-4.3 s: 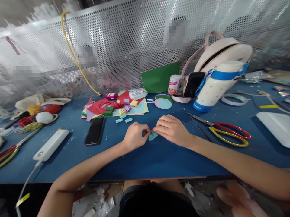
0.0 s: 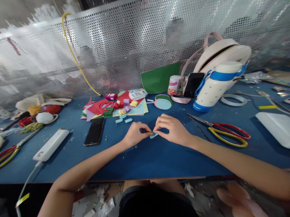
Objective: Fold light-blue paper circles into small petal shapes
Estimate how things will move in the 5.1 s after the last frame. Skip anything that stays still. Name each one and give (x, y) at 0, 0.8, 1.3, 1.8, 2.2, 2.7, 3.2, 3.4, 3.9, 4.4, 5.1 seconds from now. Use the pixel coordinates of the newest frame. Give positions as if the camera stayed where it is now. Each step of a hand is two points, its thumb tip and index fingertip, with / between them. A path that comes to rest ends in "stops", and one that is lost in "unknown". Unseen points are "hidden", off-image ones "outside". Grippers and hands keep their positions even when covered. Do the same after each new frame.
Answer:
light-blue folded paper piece: (153, 135) (152, 132) (152, 133) (151, 133) (152, 133) (151, 132) (151, 131) (152, 131) (152, 131) (153, 130) (149, 130)
left hand: (151, 134)/(152, 135) (150, 131)/(150, 132) (148, 131)/(150, 134) (147, 130)/(149, 133) (149, 130)/(150, 132) (149, 129)/(147, 133) (148, 129)/(146, 133) (147, 128)/(146, 134) (150, 128)/(148, 132) (151, 128)/(149, 131) (154, 131)/(152, 129)

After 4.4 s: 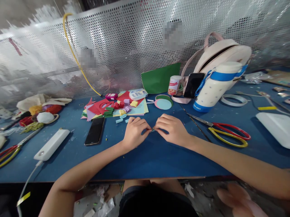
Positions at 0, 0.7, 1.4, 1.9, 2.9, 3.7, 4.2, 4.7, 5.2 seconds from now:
light-blue folded paper piece: (153, 130) (149, 129) (150, 132) (150, 129) (151, 133) (148, 127) (151, 132) stops

